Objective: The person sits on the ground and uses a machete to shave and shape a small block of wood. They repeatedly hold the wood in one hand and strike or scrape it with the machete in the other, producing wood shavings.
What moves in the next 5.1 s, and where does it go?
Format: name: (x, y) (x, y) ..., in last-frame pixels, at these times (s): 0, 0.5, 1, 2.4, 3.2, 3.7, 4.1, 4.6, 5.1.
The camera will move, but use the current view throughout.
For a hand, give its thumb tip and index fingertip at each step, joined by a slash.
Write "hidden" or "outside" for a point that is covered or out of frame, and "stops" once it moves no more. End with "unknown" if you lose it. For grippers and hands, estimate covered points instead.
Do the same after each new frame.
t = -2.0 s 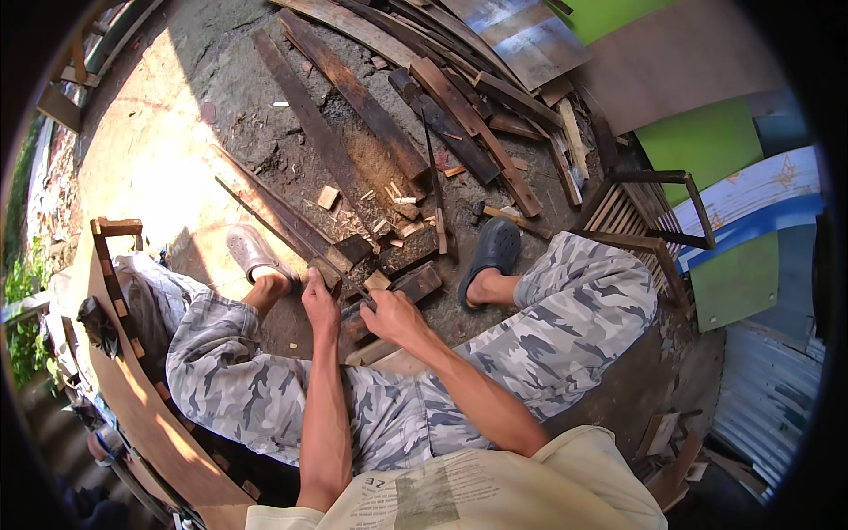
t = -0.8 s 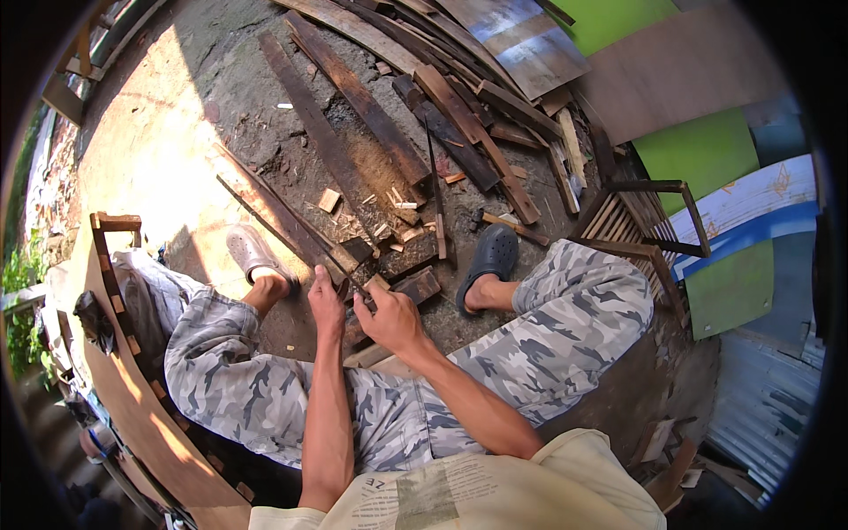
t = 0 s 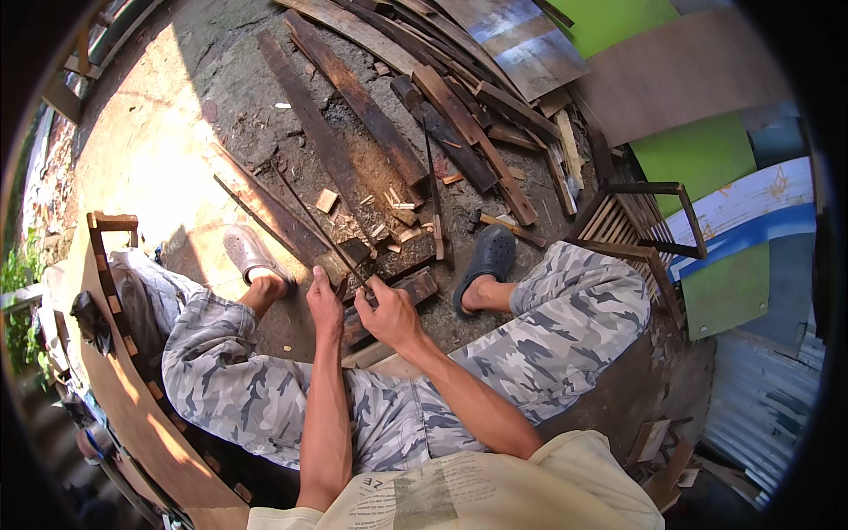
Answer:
machete with wooden handle: (338, 250) (339, 270) (338, 255) (478, 216) (560, 236) (548, 233) (552, 231) (545, 226) (539, 225)
dark wood block with pale notched ends: (346, 258) (346, 258) (349, 258) (341, 257) (382, 270) (371, 264) stops
left hand: (313, 266)/(340, 273) (310, 270)/(335, 279) (319, 264)/(338, 284) (260, 264)/(254, 248) (302, 277)/(289, 237) (285, 271)/(285, 239) (293, 267)/(292, 241) (290, 261)/(289, 242) (282, 270)/(297, 250)
right hand: (359, 293)/(368, 289) (362, 303)/(372, 300) (369, 305)/(383, 310) (436, 255)/(456, 253) (498, 272)/(520, 258) (487, 278)/(508, 263) (492, 281)/(515, 265) (485, 276)/(507, 261) (478, 272)/(498, 262)

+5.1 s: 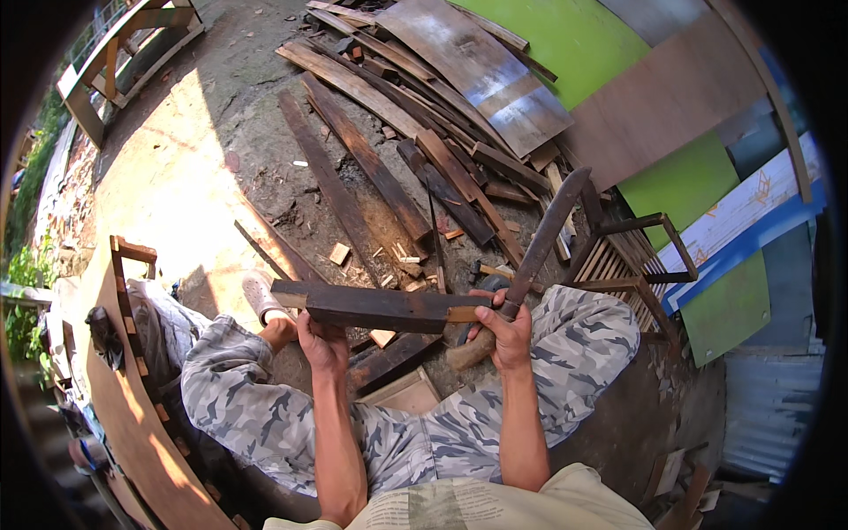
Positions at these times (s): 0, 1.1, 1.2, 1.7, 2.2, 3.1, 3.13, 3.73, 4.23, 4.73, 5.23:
machete with wooden handle: (530, 265) (535, 266) (536, 264) (529, 267) (519, 261) (517, 275) (517, 274) (507, 256) (463, 258) (439, 268) (413, 290)
dark wood block with pale notched ends: (382, 307) (395, 318) (388, 317) (376, 313) (376, 308) (382, 314) (383, 314) (390, 329) (339, 313) (360, 340) (347, 322)
left hand: (302, 310)/(316, 293) (341, 303)/(344, 301) (334, 304)/(330, 299) (322, 308)/(310, 308) (320, 307)/(311, 306) (319, 308)/(319, 319) (317, 308)/(319, 317) (353, 307)/(350, 310) (350, 311)/(304, 306) (346, 333)/(327, 297) (352, 310)/(318, 293)
right hand: (479, 310)/(496, 301) (471, 335)/(492, 315) (473, 336)/(493, 317) (478, 325)/(494, 307) (472, 303)/(487, 293) (481, 300)/(486, 296) (480, 303)/(487, 297) (447, 334)/(465, 314) (443, 317)/(454, 317) (417, 333)/(433, 330) (407, 355)/(417, 346)

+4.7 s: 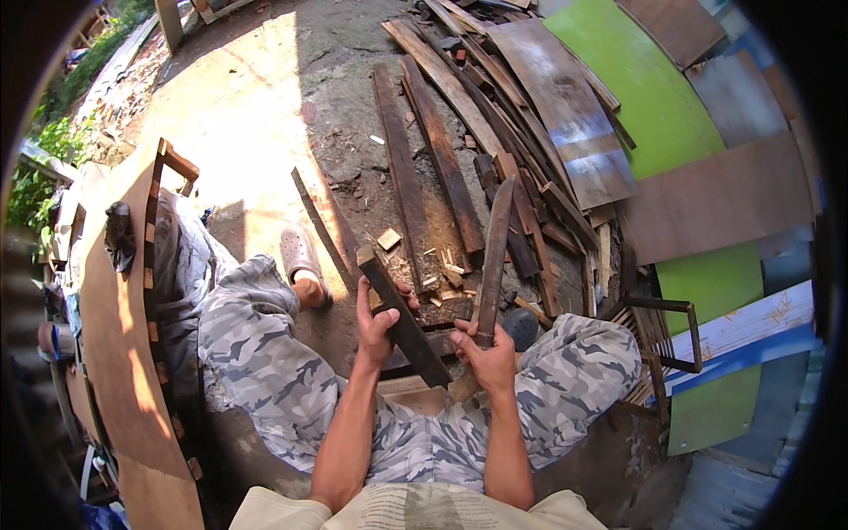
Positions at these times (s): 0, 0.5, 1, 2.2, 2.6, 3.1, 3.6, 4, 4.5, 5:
machete with wooden handle: (492, 281) (461, 292) (458, 286) (444, 295) (404, 287) (391, 277) (389, 272) (391, 293) (385, 289) (392, 271)
dark wood block with pale notched ends: (403, 322) (393, 302) (402, 292) (377, 287) (383, 283) stops
left hand: (394, 311)/(383, 272) (404, 292)/(373, 266) (435, 306)/(385, 268) (378, 291)/(356, 275) (369, 282)/(366, 282) (365, 288)/(370, 291) stops
right hand: (454, 333)/(467, 334) (437, 349)/(446, 345) (423, 352)/(441, 341) (425, 335)/(429, 335) (399, 325)/(408, 330) (394, 316)/(400, 319) (394, 318)/(399, 319) (394, 325)/(399, 333) (395, 323)/(400, 330) (396, 319)/(399, 326)

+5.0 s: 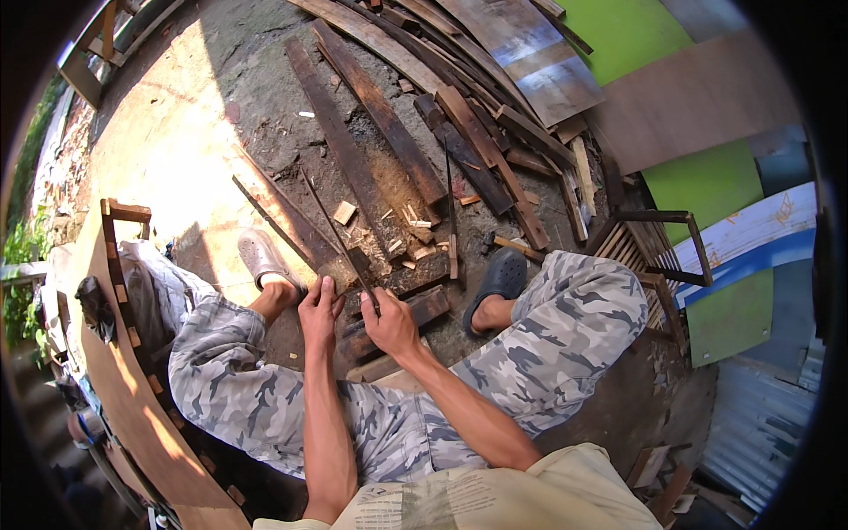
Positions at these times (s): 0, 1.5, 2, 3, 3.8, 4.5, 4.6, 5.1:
machete with wooden handle: (346, 252) (348, 283) (354, 278) (347, 263) (344, 277) (345, 281) (340, 265) (348, 280)

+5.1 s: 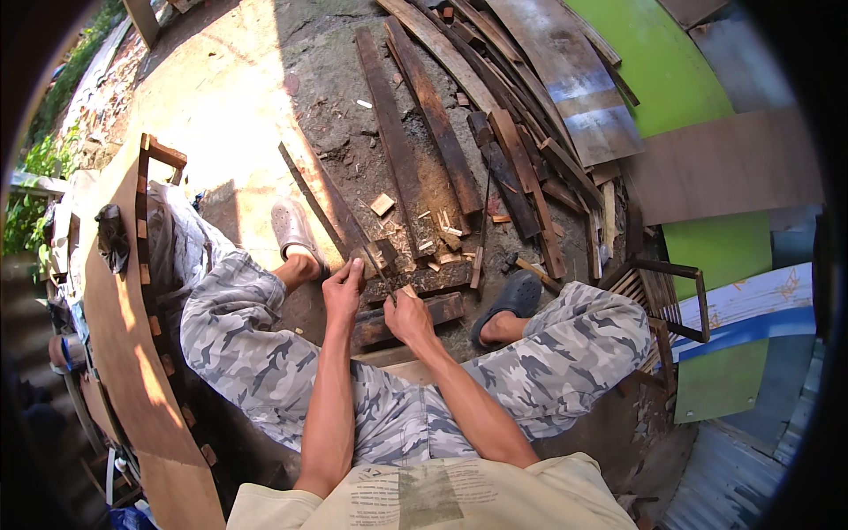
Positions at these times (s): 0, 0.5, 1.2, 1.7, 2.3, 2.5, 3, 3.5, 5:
machete with wooden handle: (376, 266) (379, 268) (379, 266) (378, 252) (372, 251) (375, 270) (378, 253) (376, 263) (376, 249)

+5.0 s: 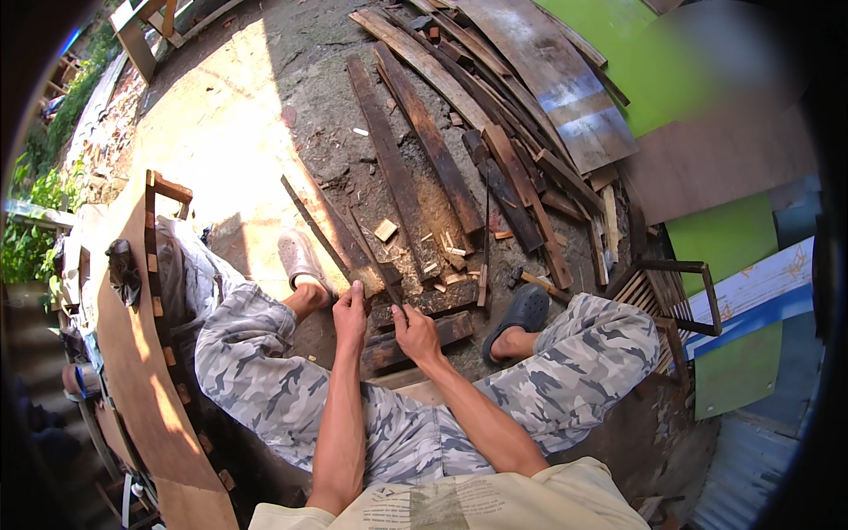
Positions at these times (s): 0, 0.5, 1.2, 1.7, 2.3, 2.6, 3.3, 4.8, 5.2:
machete with wooden handle: (382, 274) (379, 281) (398, 277) (393, 286) (390, 283) (379, 287) stops
dark wood block with pale notched ends: (379, 278) (379, 281) (377, 280) (370, 285) (370, 287) (371, 287) (370, 287) (370, 288) (363, 288)
left hand: (354, 280)/(367, 300) (363, 282)/(373, 299) (359, 283)/(371, 296) (352, 286)/(360, 296) (340, 272)/(364, 296) (339, 276)/(364, 300) (336, 278)/(362, 303) (326, 283)/(354, 303) (322, 278)/(346, 294)

